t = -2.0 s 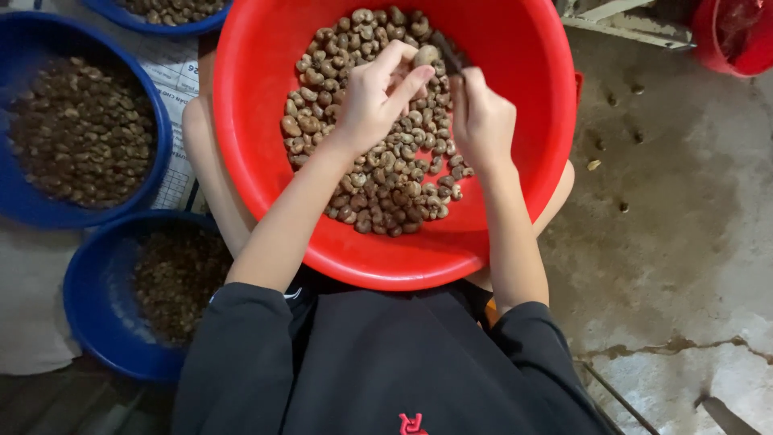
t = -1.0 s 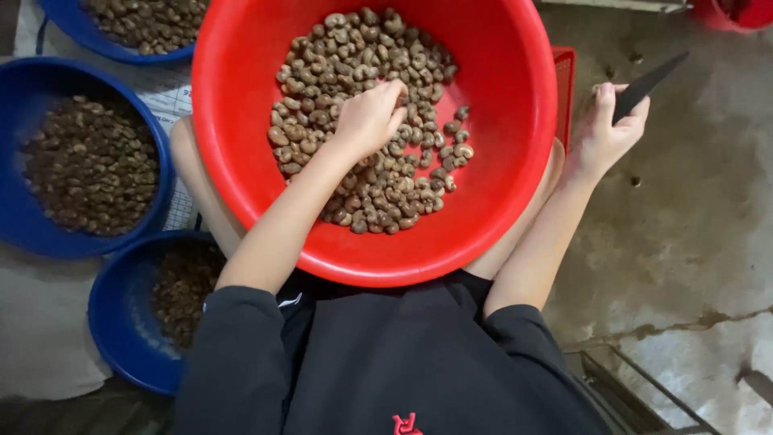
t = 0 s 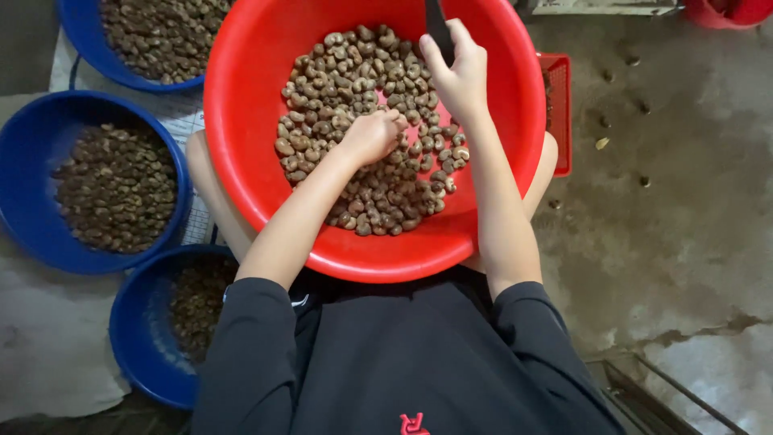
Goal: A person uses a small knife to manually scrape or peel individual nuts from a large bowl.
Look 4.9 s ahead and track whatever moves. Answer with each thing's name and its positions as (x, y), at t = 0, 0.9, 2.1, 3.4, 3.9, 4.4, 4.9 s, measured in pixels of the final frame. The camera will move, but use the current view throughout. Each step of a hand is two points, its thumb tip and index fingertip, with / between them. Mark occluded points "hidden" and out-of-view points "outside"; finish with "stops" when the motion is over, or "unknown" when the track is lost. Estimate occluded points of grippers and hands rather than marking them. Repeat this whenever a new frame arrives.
small dark-bladed knife: (438, 27) (386, 48) (390, 53) (384, 54) (384, 57) (384, 45) (389, 50)
cashew nut: (399, 120) (365, 55) (369, 65) (358, 44) (351, 42) (354, 47) (369, 63)
left hand: (389, 138)/(402, 127) (365, 62)/(364, 58) (367, 71)/(362, 56) (358, 58)/(363, 48) (347, 56)/(356, 50) (356, 62)/(356, 48) (368, 80)/(362, 64)
right hand: (426, 40)/(431, 35) (399, 68)/(409, 70) (402, 69)/(406, 72) (399, 67)/(395, 59) (401, 69)/(397, 61) (399, 62)/(398, 60) (402, 71)/(400, 72)

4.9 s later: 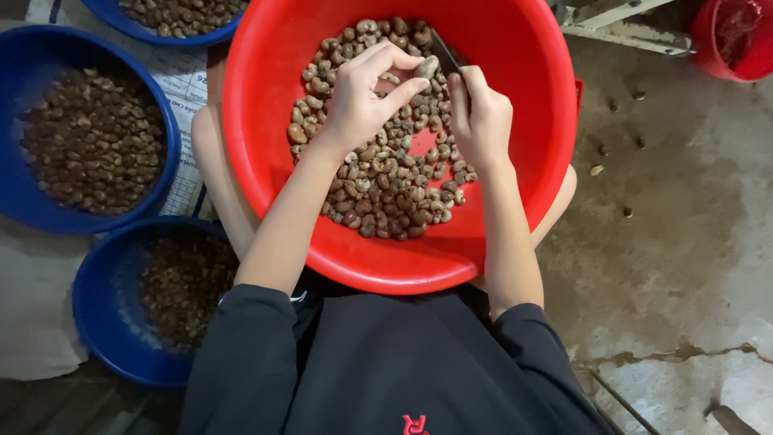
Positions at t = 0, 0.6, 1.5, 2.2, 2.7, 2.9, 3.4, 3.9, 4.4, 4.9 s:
small dark-bladed knife: (444, 56) (480, 47) (487, 48) (670, 144) (514, 20) (421, 57) (434, 53) (454, 54) (444, 57) (430, 58)
cashew nut: (426, 68) (436, 69) (448, 95) hidden hidden hidden hidden hidden hidden hidden
cashew nut: hidden hidden hidden hidden (389, 71) (396, 59) (409, 42) (412, 38) (413, 44) (401, 45)
left hand: (422, 85)/(420, 67) (429, 84)/(435, 56) (443, 109)/(449, 90) (337, 122)/(336, 119) (396, 84)/(399, 63) (392, 63)/(402, 49) (406, 47)/(400, 34) (407, 55)/(404, 35) (408, 62)/(405, 43) (393, 63)/(388, 47)
right hand: (454, 80)/(450, 81) (454, 76)/(457, 71) (473, 78)/(461, 60) (660, 138)/(653, 147) (507, 43)/(510, 33) (427, 77)/(422, 69) (439, 73)/(437, 70) (460, 83)/(460, 63) (452, 84)/(452, 76) (442, 84)/(447, 75)

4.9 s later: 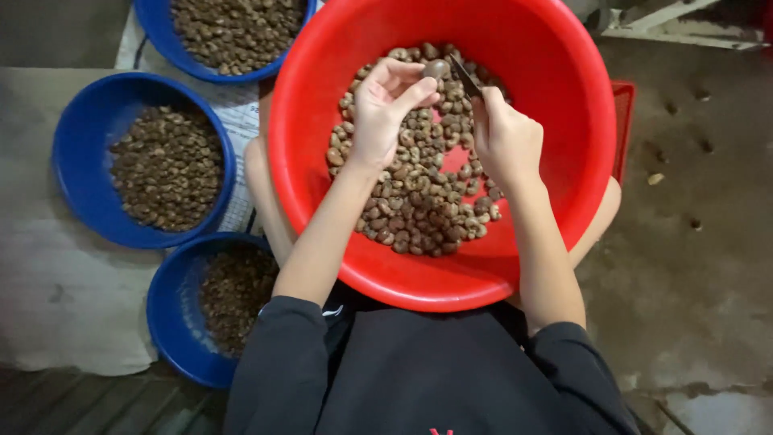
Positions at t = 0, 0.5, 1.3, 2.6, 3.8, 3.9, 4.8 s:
small dark-bladed knife: (466, 79) (462, 77) (484, 76) (480, 68) (471, 76) (460, 95) (687, 128)
cashew nut: (436, 70) (439, 75) (442, 74) (451, 98) (443, 87) (439, 92) hidden
left hand: (428, 88)/(423, 73) (436, 95)/(426, 79) (441, 91)/(443, 67) (450, 116)/(452, 93) (444, 104)/(437, 76) (444, 107)/(437, 79) (395, 134)/(395, 132)
right hand: (478, 104)/(484, 95) (477, 102)/(482, 96) (462, 100)/(476, 79) (464, 103)/(463, 86) (488, 93)/(487, 87) (476, 108)/(472, 97) (665, 119)/(683, 127)

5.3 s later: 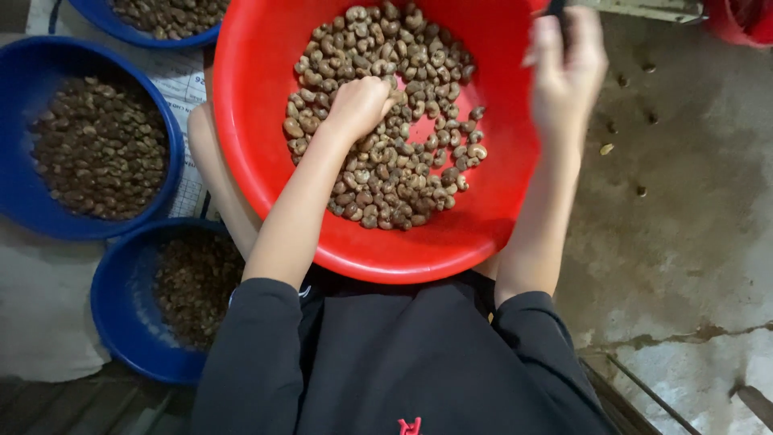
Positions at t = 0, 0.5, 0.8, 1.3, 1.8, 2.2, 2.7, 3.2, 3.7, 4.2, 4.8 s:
small dark-bladed knife: (554, 8) (434, 42) (433, 48) (436, 41) (463, 39) (465, 43) (426, 53) (440, 49) (460, 42) (452, 61) (426, 61)
cashew nut: (394, 92) (400, 42) (397, 42) (409, 37) (439, 63) (426, 65) (402, 48) (400, 51) (425, 74) (425, 70) (413, 48)
left hand: (396, 100)/(381, 104) (392, 52)/(394, 40) (389, 55)/(392, 40) (403, 44)/(419, 36) (436, 94)/(429, 54) (413, 86)/(425, 49) (407, 61)/(403, 30) (404, 64)/(400, 34) (416, 88)/(426, 61) (418, 82)/(426, 68) (408, 70)/(408, 52)
right hand: (546, 23)/(545, 10) (449, 68)/(454, 73) (445, 74)/(443, 73) (445, 72)/(442, 72) (453, 71)/(450, 53) (442, 72)/(452, 48) (448, 74)/(447, 60) (453, 71)/(454, 60) (440, 77)/(447, 53) (435, 81)/(444, 57) (442, 83)/(438, 66)

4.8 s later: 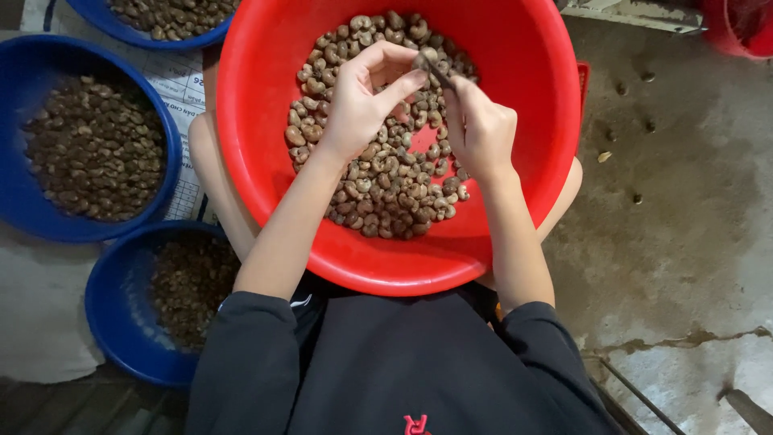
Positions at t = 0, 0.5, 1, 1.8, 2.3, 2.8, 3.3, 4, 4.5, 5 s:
small dark-bladed knife: (437, 71) (449, 61) (498, 60) (516, 57) (490, 55) (476, 45) (441, 61) (474, 61) (652, 119) (494, 47)
cashew nut: (426, 58) (434, 73) (449, 94) hidden hidden hidden hidden hidden hidden hidden
cashew nut: hidden hidden hidden hidden (447, 84) (424, 82) (415, 60) (446, 90) hidden hidden
left hand: (421, 80)/(421, 62) (428, 88)/(431, 71) (444, 107)/(449, 67) (426, 134)/(434, 130) (441, 98)/(452, 73) (421, 91)/(418, 96) (408, 69)/(424, 65) (437, 95)/(439, 120) (361, 113)/(363, 112) (365, 119)/(365, 119)
right hand: (452, 93)/(449, 77) (461, 87)/(458, 75) (462, 93)/(472, 79) (492, 63)/(499, 54) (462, 77)/(473, 67) (467, 68)/(458, 66) (454, 86)/(452, 83) (450, 92)/(451, 78) (627, 114)/(634, 121) (472, 59)/(486, 43)

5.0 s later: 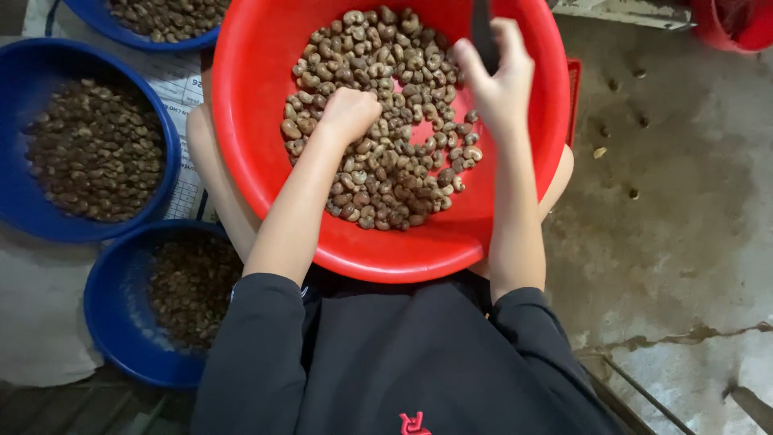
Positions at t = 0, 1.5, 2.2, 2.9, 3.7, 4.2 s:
small dark-bladed knife: (483, 34) (420, 63) (455, 55) (429, 53) (467, 38) (445, 64)
cashew nut: hidden (395, 45) (428, 70) (397, 45) (430, 66) (420, 61)
left hand: (360, 114)/(360, 115) (389, 57)/(401, 49) (418, 80)/(427, 55) (396, 61)/(400, 38) (427, 80)/(428, 62) (413, 71)/(411, 63)
right hand: (462, 47)/(475, 31) (439, 81)/(442, 69) (430, 84)/(434, 57) (448, 76)/(447, 62) (448, 70)/(449, 58) (455, 88)/(448, 82)

